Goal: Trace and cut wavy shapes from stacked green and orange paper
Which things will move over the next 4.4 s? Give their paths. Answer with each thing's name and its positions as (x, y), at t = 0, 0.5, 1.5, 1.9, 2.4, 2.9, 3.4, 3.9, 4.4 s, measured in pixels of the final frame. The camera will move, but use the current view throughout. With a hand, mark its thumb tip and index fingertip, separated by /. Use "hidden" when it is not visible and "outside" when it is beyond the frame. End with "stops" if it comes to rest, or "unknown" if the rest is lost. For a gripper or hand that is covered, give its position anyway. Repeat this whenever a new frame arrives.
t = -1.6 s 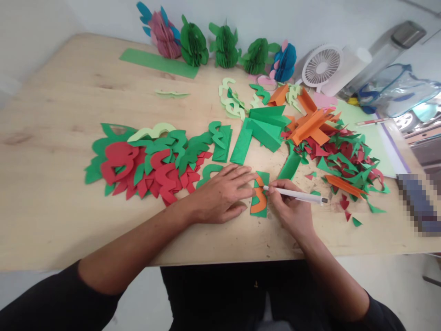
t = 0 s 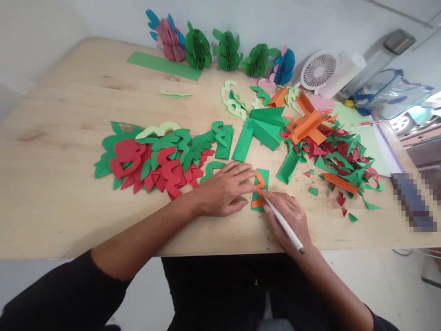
white pen: (285, 225) (276, 229) (280, 229) (294, 211) (290, 208) (287, 208) (288, 210) (291, 212) (293, 214)
left hand: (245, 200)/(258, 193) (245, 204)/(259, 196) (238, 217)/(253, 206) stops
right hand: (267, 205)/(259, 194) (264, 210)/(257, 200) (266, 208)/(259, 199) (267, 199)/(264, 195) (263, 197)/(262, 197) (262, 197)/(260, 196) (264, 198)/(262, 197) (267, 200)/(265, 199) (268, 202)/(266, 203)

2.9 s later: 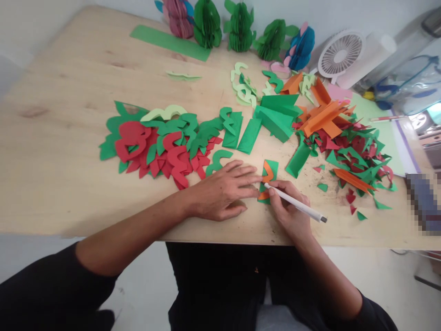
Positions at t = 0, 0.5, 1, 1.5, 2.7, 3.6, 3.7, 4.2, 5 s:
white pen: (296, 202) (297, 204) (300, 207) (302, 209) (304, 210) (300, 207) (299, 207) (299, 204) (307, 196)
right hand: (270, 190)/(268, 189) (272, 191)/(269, 190) (275, 193)/(273, 192) (276, 195)/(274, 195) (276, 197)/(274, 197) (270, 198)/(268, 199) (271, 197)/(268, 199) (270, 195)/(269, 199) (275, 189)/(274, 193)

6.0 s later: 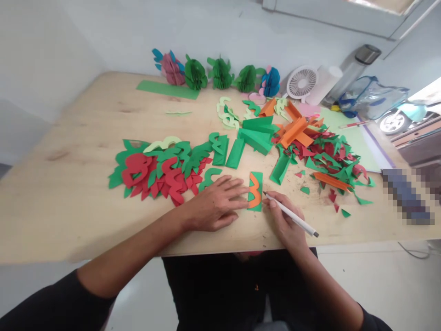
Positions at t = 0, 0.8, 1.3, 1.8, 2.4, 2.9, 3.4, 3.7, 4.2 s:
white pen: (291, 215) (294, 218) (294, 218) (296, 229) (302, 224) (298, 223) stops
orange wavy paper template: (254, 191) (255, 194) (249, 205) (267, 214) (277, 210) (272, 208) stops
folded green paper rectangle: (256, 191) (256, 191) (256, 191) (256, 191) (256, 191) (255, 190) (258, 197) (254, 189) (224, 144)
left hand: (237, 216)/(251, 208) (247, 192)/(251, 192) (245, 201)/(245, 206) (261, 210)/(260, 215) (252, 209)/(251, 203) (252, 185)/(252, 173) (250, 178)/(255, 179) (238, 171)/(242, 173) (245, 168)/(249, 164)
right hand: (271, 202)/(266, 197) (278, 204)/(271, 197) (280, 204)/(272, 195) (278, 212)/(275, 207) (286, 208)/(285, 201) (282, 207)/(281, 201) (279, 206)/(279, 200) stops

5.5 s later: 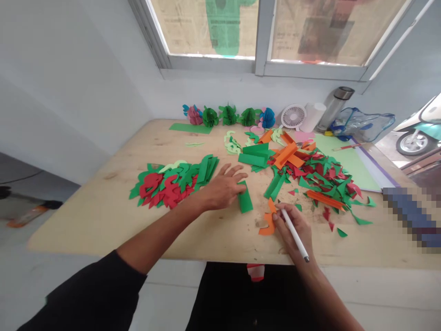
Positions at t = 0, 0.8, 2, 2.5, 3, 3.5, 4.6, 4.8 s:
white pen: (294, 233) (263, 203) (254, 202) stops
orange wavy paper template: (269, 219) (249, 201) stops
left hand: (233, 191)/(239, 194) (241, 209)/(245, 199) (239, 208)/(244, 201) stops
right hand: (275, 215)/(274, 211) (251, 197)/(250, 191) (250, 194)/(247, 190) stops

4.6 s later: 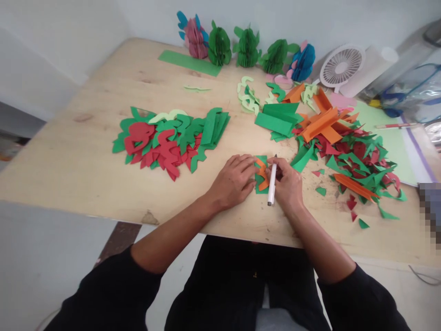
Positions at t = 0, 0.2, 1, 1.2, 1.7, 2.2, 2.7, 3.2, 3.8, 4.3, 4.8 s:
white pen: (273, 181) (274, 182) (270, 183) (272, 182) (269, 182) (268, 184) (267, 184) (284, 186) (274, 201) stops
right hand: (268, 170)/(266, 165) (267, 169)/(266, 165) (265, 170)/(264, 166) (266, 169)/(265, 165) (267, 170)/(264, 165) (268, 171)/(263, 165) (267, 171)/(261, 166) (271, 172)/(267, 168) (268, 187)/(259, 178) stops

